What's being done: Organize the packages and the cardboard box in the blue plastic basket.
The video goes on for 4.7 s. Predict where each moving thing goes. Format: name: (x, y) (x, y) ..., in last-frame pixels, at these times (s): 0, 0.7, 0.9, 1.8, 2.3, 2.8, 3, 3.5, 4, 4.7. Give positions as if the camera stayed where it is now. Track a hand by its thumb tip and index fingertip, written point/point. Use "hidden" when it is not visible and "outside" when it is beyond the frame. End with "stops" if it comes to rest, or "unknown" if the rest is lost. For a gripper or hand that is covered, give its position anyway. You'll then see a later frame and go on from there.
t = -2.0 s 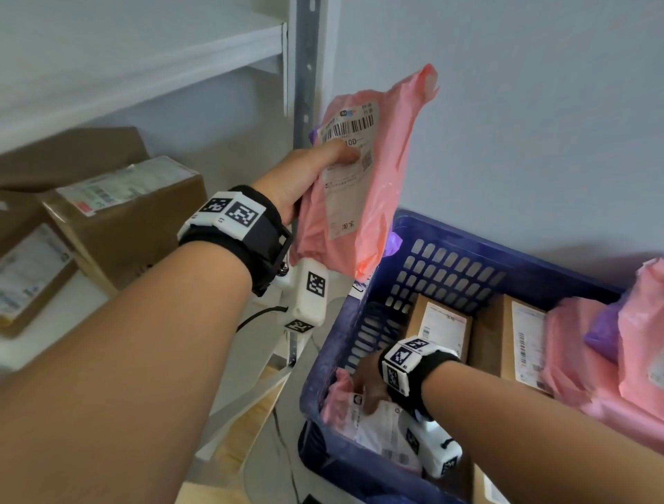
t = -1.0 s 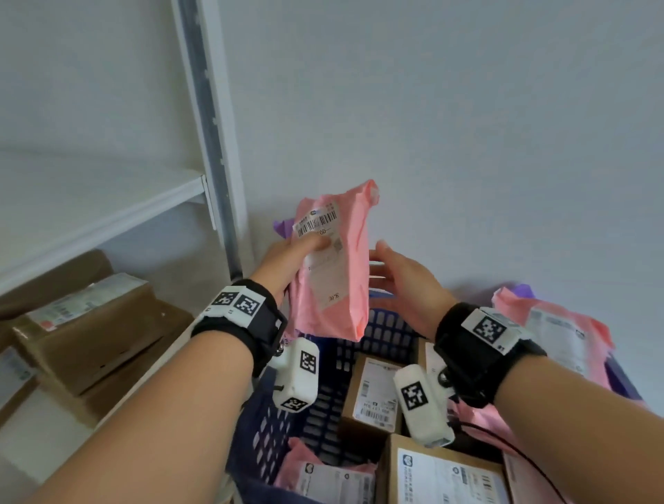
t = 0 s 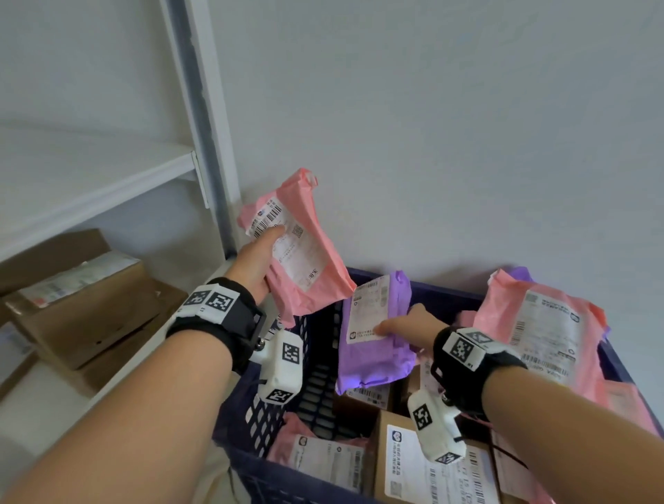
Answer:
pink mailer with white label: (296, 249) (329, 271) (332, 273) (462, 295) (511, 307) (451, 261) (435, 266) (415, 255) (394, 264) (408, 269)
small purple mailer: (373, 333) (352, 351) (350, 350) (447, 384) stops
large pink mailer with yellow sticker: (542, 335) (542, 335) (542, 335) (531, 345) (551, 345) (489, 282) (475, 285) (455, 269) (436, 277) (459, 272)
thick pink mailer: (466, 319) (466, 319) (466, 319) (466, 319) (466, 319) (466, 319) (466, 319) (466, 319) (461, 378) (463, 351)
large purple mailer: (519, 275) (519, 275) (519, 275) (519, 275) (519, 275) (528, 329) (528, 326) (515, 329) (525, 324) (525, 324)
left hand: (289, 230)/(296, 240) (327, 254)/(330, 263) (330, 262)/(332, 265) (464, 272)/(465, 283) (521, 280)/(517, 287) (463, 237)/(462, 249) (444, 235)/(443, 250) (418, 230)/(422, 242) (397, 236)/(399, 244) (402, 242)/(417, 261)
right hand: (373, 334)/(395, 325) (374, 415)/(372, 353) (371, 401)/(348, 340) (556, 303)/(573, 290) (561, 302)/(595, 282) (533, 309)/(544, 296) (514, 357)/(537, 303) (501, 312)/(513, 302) (446, 384)/(477, 320) (481, 303)/(448, 315)

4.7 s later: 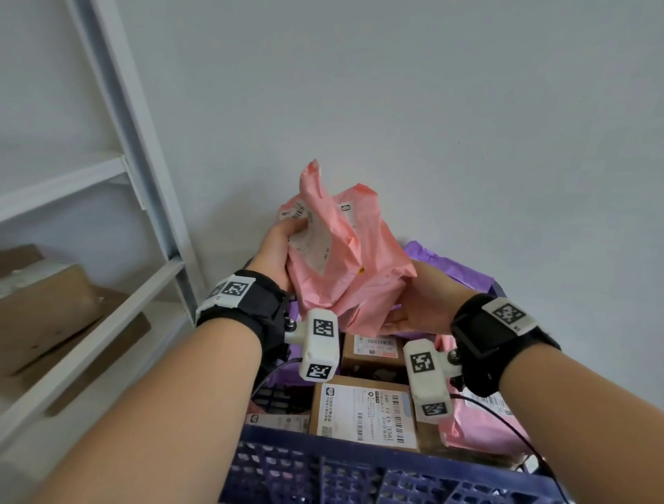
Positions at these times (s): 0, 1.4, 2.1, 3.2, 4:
pink mailer with white label: (322, 241) (232, 225) (239, 244) (282, 288) (278, 267)
large pink mailer with yellow sticker: (373, 244) (244, 214) (236, 232) (287, 327) (279, 308)
thick pink mailer: (376, 307) (243, 387) (246, 416) (257, 412) (257, 412)
left hand: (311, 217)/(330, 235) (197, 203)/(218, 205) (203, 218)/(218, 228) (267, 268)/(264, 267) (262, 248)/(258, 242)
right hand: (385, 265)/(362, 279) (252, 356)/(250, 359) (252, 414)/(260, 394) (319, 325)/(329, 298) (284, 293)/(291, 290)

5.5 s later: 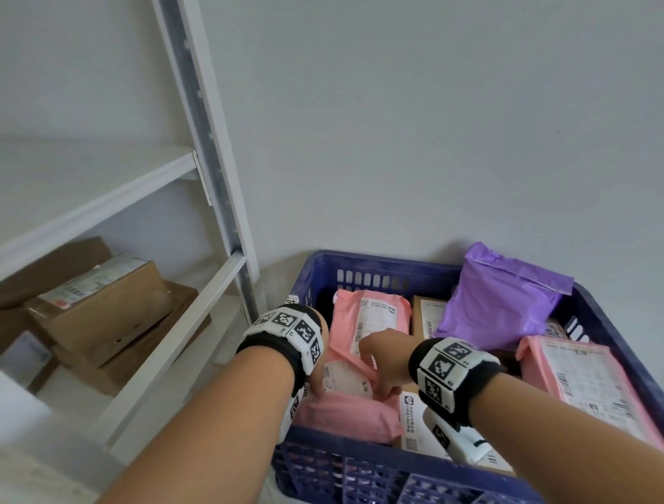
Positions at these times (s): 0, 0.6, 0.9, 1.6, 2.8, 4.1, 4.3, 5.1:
pink mailer with white label: (348, 395) (341, 412) (348, 416) stops
large pink mailer with yellow sticker: (371, 327) (371, 327) (371, 327) (371, 327) (371, 327) (379, 320) (408, 314) (408, 314)
pink mailer with long label: (586, 390) (586, 390) (586, 390) (563, 409) (342, 305) (354, 289) (350, 292) (334, 304)
left hand: (322, 387)/(310, 364) (317, 399)/(308, 384) (356, 360)/(342, 350) (433, 340)/(423, 321) (326, 290)/(319, 276) (353, 326)/(345, 269) (368, 309)/(360, 298) (464, 301)/(484, 312)
right hand: (379, 398)/(374, 373) (363, 398)/(371, 383) (376, 358)/(387, 362) (495, 364)/(525, 346) (357, 310)/(357, 290) (383, 341)/(378, 304) (408, 303)/(406, 308) (479, 304)/(504, 308)

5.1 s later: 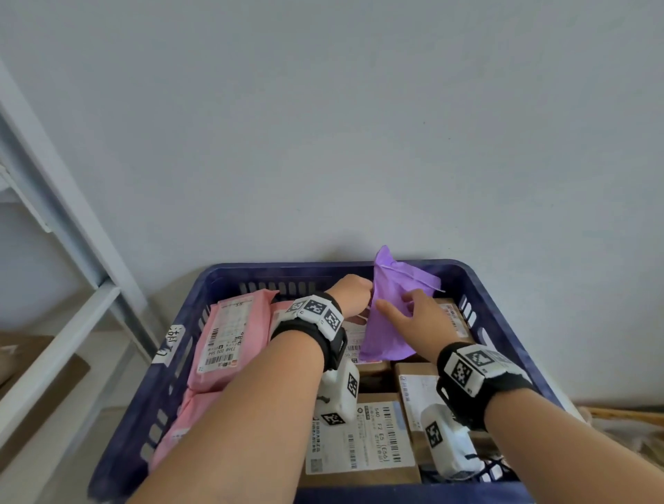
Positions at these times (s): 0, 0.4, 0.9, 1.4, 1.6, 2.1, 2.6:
large purple mailer: (394, 304) (398, 285) (374, 267) (339, 303) (314, 325) (326, 339) (329, 341)
left hand: (365, 299)/(384, 307) (370, 302)/(387, 291) (333, 297)/(332, 297) (294, 297)/(287, 283) (273, 312)/(283, 311) (309, 343)/(312, 295) (308, 374)/(310, 325)
right hand: (376, 301)/(402, 299) (397, 281)/(394, 281) (397, 272)/(395, 273) (367, 298)/(368, 298) (356, 332)/(361, 285) (329, 349)/(332, 303) (327, 345)/(333, 309)

